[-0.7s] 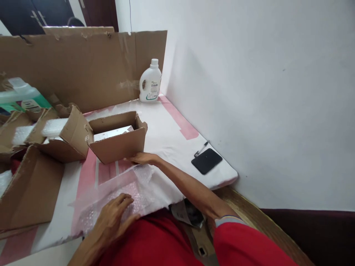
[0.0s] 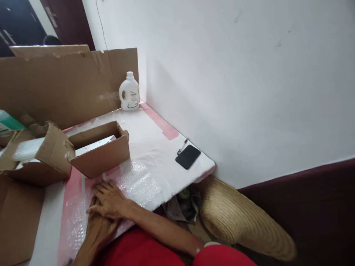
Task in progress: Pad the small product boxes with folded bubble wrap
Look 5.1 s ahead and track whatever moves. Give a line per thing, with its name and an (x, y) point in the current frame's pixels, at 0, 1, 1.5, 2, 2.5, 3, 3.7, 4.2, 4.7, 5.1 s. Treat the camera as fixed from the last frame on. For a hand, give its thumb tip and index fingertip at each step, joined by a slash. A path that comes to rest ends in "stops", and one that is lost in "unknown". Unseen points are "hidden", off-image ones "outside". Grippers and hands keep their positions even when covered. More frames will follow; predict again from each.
clear bubble wrap sheet: (114, 203) (116, 202) (118, 212) (114, 198) (115, 196) (116, 195) (118, 194) (118, 201) (124, 200) (128, 189)
left hand: (123, 205)/(119, 190) (100, 243)/(88, 213) (65, 264)/(83, 234) (77, 230)/(75, 231) (79, 218)/(77, 218) (108, 208)/(104, 190) (99, 216)/(85, 199) (98, 244)/(92, 217) (91, 239)/(97, 228) (110, 197)/(106, 179)
right hand: (87, 211)/(90, 190) (143, 206)/(138, 176) (163, 206)/(149, 191) (153, 183)/(153, 185) (153, 182)/(155, 183) (93, 222)/(96, 191) (138, 196)/(143, 172) (142, 177)/(144, 158) (119, 233)/(120, 221) (134, 203)/(136, 212)

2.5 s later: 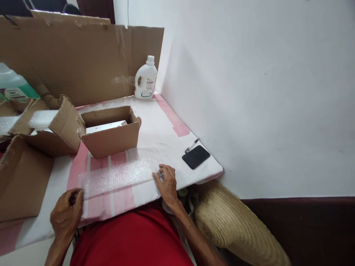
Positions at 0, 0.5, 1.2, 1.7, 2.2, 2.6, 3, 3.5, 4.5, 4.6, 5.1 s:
clear bubble wrap sheet: (118, 178) (118, 177) (120, 177) (120, 183) (125, 184) (132, 175) (140, 168) (141, 167) (143, 172) (145, 172) (147, 171)
left hand: (82, 191)/(80, 190) (109, 187)/(108, 171) (100, 193)/(89, 175) (97, 217)/(93, 192) (92, 212)/(98, 203) (115, 178)/(112, 161) (130, 174)/(126, 164) (129, 175)/(126, 164) (135, 183)/(145, 181) (140, 182)/(148, 177) (144, 164)/(145, 162)
right hand: (156, 173)/(158, 174) (95, 197)/(101, 170) (139, 183)/(147, 162) (145, 166)/(151, 148) (117, 211)/(120, 201) (137, 189)/(137, 197) (149, 169)/(151, 175) (150, 165)/(154, 155) (138, 172)/(137, 157) (141, 173)/(136, 162) (158, 163)/(151, 158)

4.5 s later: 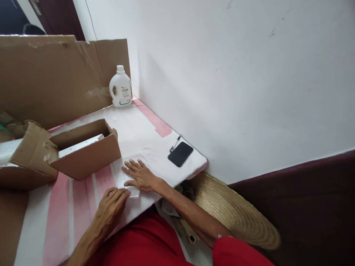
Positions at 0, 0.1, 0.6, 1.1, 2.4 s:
clear bubble wrap sheet: (130, 183) (131, 183) (134, 181) (132, 187) (80, 134)
left hand: (122, 198)/(132, 193) (126, 195)/(133, 189) (129, 175)/(131, 172) (131, 187)/(131, 172) (96, 191)/(94, 179)
right hand: (124, 184)/(122, 168) (128, 185)/(122, 174) (143, 171)/(136, 167) (127, 201)/(131, 172) (87, 134)/(88, 137)

